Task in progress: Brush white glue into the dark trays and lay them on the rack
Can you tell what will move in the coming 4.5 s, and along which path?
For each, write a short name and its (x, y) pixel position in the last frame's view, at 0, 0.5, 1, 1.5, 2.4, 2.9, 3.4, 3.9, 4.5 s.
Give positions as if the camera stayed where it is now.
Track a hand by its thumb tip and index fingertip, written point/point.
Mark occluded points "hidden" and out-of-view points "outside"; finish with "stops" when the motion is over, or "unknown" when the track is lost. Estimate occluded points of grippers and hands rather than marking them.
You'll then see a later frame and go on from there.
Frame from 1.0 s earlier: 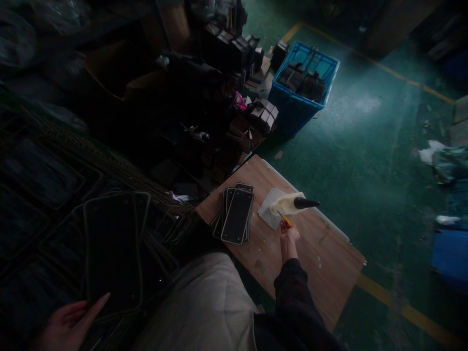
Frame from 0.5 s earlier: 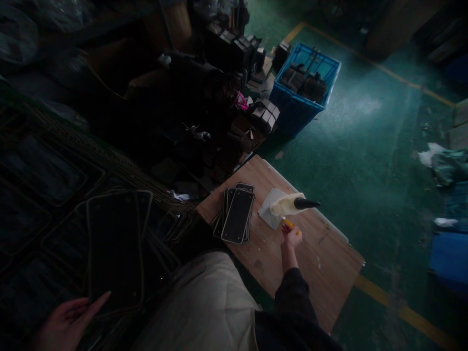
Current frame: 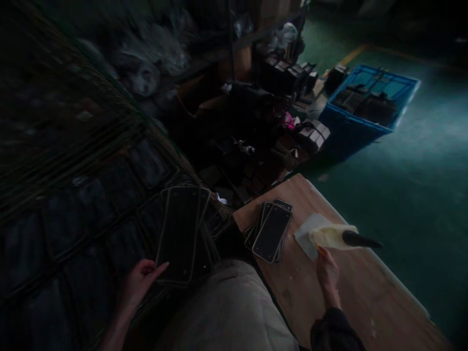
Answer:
orange-handled glue brush: (320, 251) (240, 214) (160, 209) (133, 299) (137, 250) (155, 246) (147, 241) (148, 266) (145, 291)
dark rectangular tray: (179, 234) (176, 237) (168, 241) stops
left hand: (165, 263)/(153, 267) (154, 270)/(150, 276) (146, 275)/(147, 278) (141, 277)/(145, 279) (141, 277)/(144, 278) (140, 278)/(144, 279) stops
right hand: (318, 250)/(316, 246) (246, 231)/(248, 215) (163, 221)/(164, 213) (137, 318)/(140, 307) (140, 260)/(141, 251) (160, 244)/(166, 239) (152, 240)/(154, 233) (151, 276)/(152, 268) (150, 288)/(156, 282)

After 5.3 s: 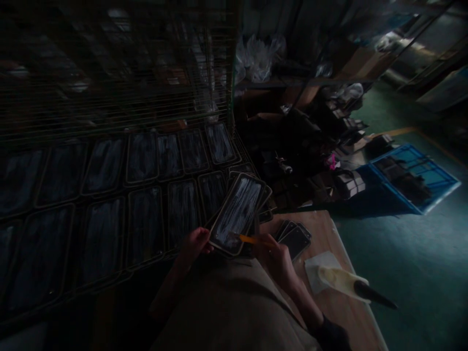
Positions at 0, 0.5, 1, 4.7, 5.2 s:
orange-handled glue brush: (246, 239) (250, 189) (269, 193) (258, 198) (255, 192)
dark rectangular tray: (238, 214) (237, 215) (238, 215) (89, 245) (89, 245)
right hand: (259, 245)/(253, 242) (256, 198)/(252, 193) (273, 208)/(271, 198) (263, 213)/(264, 203) (258, 203)/(256, 196)

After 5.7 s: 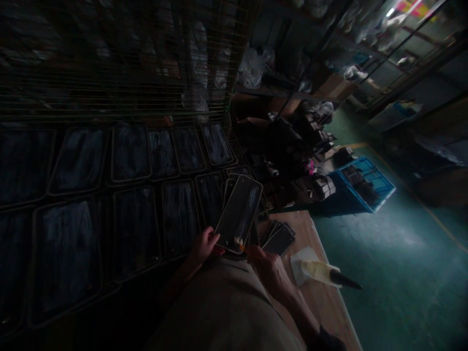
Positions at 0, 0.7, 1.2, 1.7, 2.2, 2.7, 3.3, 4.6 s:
orange-handled glue brush: (244, 248) (250, 187) (230, 240) (262, 190) (247, 234) (260, 237) (259, 232) (264, 236)
left hand: (222, 233)/(216, 234) (222, 233)/(216, 235) (219, 232)/(217, 235) (222, 233)/(218, 235) (221, 234)/(218, 236) (223, 235)/(219, 234) (222, 244)/(227, 243) (226, 240)/(224, 247)
right hand: (253, 256)/(246, 253) (252, 194)/(248, 189) (242, 246)/(235, 244) (268, 195)/(264, 191) (255, 244)/(250, 241) (269, 243)/(262, 239) (261, 252)/(257, 241) (262, 258)/(258, 246)

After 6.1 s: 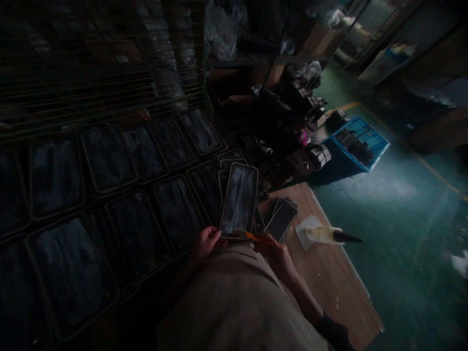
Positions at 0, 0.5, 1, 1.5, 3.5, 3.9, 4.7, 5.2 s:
orange-handled glue brush: (250, 236) (266, 187) (262, 173) (272, 173) hidden (268, 192) (266, 194) (270, 193)
dark rectangular tray: (239, 201) (241, 203) (242, 203) (243, 202) (271, 196) (161, 205) (64, 279) (217, 207)
left hand: (224, 230)/(220, 233) (228, 231)/(222, 230) (227, 231)/(224, 228) (230, 230)/(226, 229) (252, 214)/(252, 197) (155, 250)/(153, 231) (122, 286)/(109, 283) (254, 225)/(253, 221)
right hand: (263, 245)/(256, 238) (274, 196)/(269, 191) (269, 180)/(264, 176) (277, 177)/(271, 174) unknown

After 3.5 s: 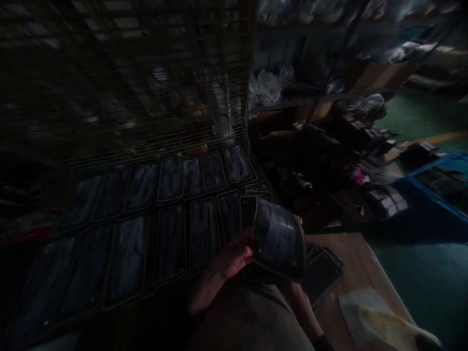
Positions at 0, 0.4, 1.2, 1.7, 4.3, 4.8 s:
orange-handled glue brush: hidden (288, 233) (286, 235) (290, 235) (388, 331) (394, 339)
dark rectangular tray: (278, 239) (194, 220) (125, 258) (128, 255) stops
left hand: (255, 253)/(260, 233) (172, 258)/(176, 241) (147, 281)/(141, 274) (267, 267)/(267, 263) (254, 275)/(246, 274) (256, 275)/(246, 273)

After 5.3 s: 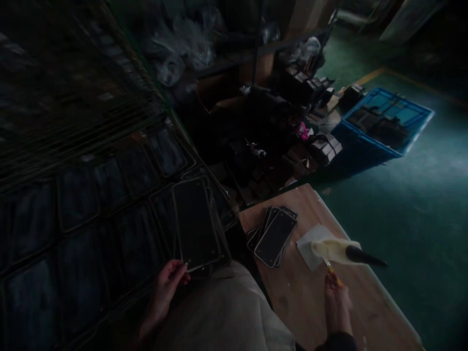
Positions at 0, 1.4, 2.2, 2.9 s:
orange-handled glue brush: (332, 274) (189, 248) (170, 196) (176, 270)
dark rectangular tray: (196, 223) (185, 225) stops
left hand: (188, 264)/(184, 264) (174, 265)/(175, 266) stops
right hand: (343, 271)/(337, 271) (196, 261)/(193, 253) (171, 200)/(170, 194) (185, 265)/(184, 264)

